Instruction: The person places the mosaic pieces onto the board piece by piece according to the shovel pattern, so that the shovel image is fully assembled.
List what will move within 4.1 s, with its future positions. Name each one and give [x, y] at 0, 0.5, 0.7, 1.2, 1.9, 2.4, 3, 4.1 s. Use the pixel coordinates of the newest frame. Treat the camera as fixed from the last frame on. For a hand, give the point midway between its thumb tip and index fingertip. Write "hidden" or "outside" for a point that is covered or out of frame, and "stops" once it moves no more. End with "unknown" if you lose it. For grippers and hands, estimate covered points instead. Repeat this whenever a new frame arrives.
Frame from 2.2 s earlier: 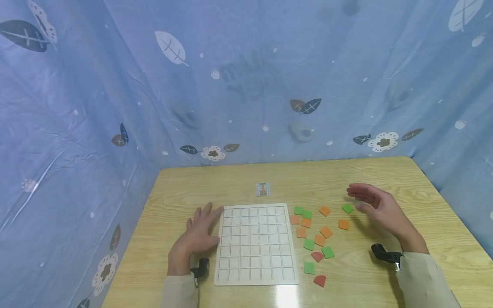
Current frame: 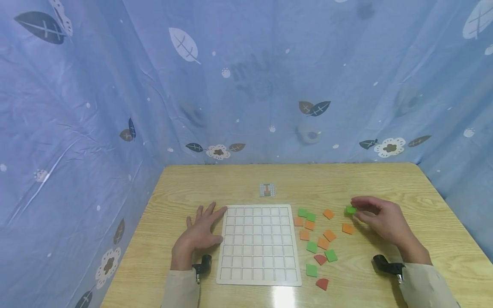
green square mosaic tile: [351, 210] [327, 202] [314, 199] [282, 197] [253, 198] [247, 204] [248, 211] [248, 211]
right hand: [355, 209] [332, 201] [319, 198] [286, 196] [256, 197] [249, 203] [248, 209] [251, 208]

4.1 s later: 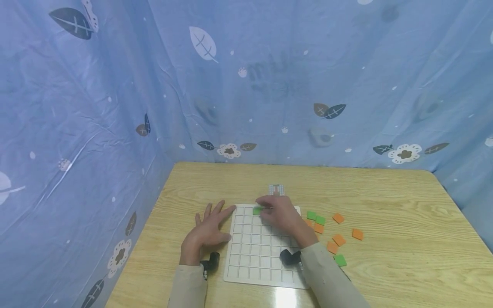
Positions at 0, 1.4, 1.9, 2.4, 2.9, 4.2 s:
right hand: [260, 208] [354, 222] [367, 229] [363, 231] [362, 233] [363, 228]

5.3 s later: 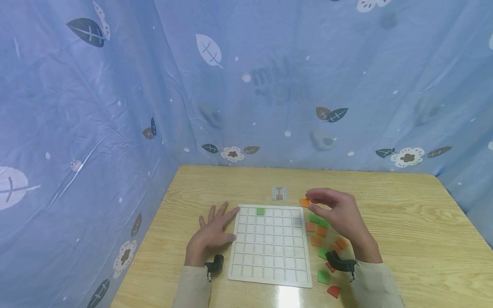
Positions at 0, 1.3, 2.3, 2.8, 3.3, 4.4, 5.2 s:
orange square mosaic tile: [305, 203] [270, 218] stops
right hand: [310, 202] [272, 218] [270, 219] [279, 216] [308, 212] [342, 239] [346, 244]

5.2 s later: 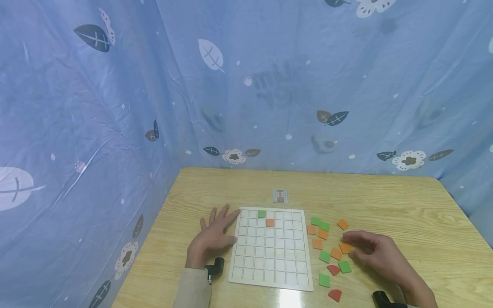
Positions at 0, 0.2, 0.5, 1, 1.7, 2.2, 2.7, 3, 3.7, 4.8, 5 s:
orange square mosaic tile: [346, 248] [346, 248] [345, 247] [345, 246] [345, 241] [334, 229] [315, 219] [304, 216] [281, 221] [272, 231] [272, 231]
right hand: [348, 247] [349, 247] [348, 247] [347, 247] [349, 241] [338, 229] [320, 220] [309, 216] [285, 221] [273, 231] [272, 231]

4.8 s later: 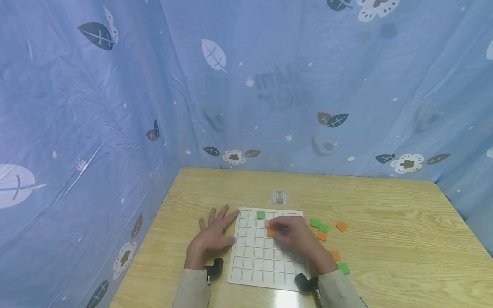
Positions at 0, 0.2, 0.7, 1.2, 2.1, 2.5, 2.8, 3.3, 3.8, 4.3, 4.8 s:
right hand: [272, 232] [271, 231] [270, 232] [269, 234] [296, 227] [327, 220] [340, 217] [341, 221] [344, 227] stops

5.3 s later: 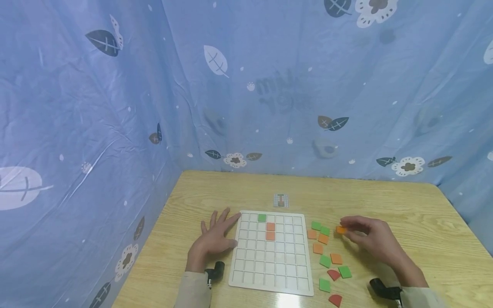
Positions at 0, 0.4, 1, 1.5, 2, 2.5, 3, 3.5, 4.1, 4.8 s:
orange square mosaic tile: [341, 230] [326, 230] [292, 232] [276, 240] [272, 244] stops
right hand: [345, 230] [331, 230] [297, 233] [280, 242] [274, 245] [272, 245] [271, 245] [280, 242] [324, 237] [347, 263]

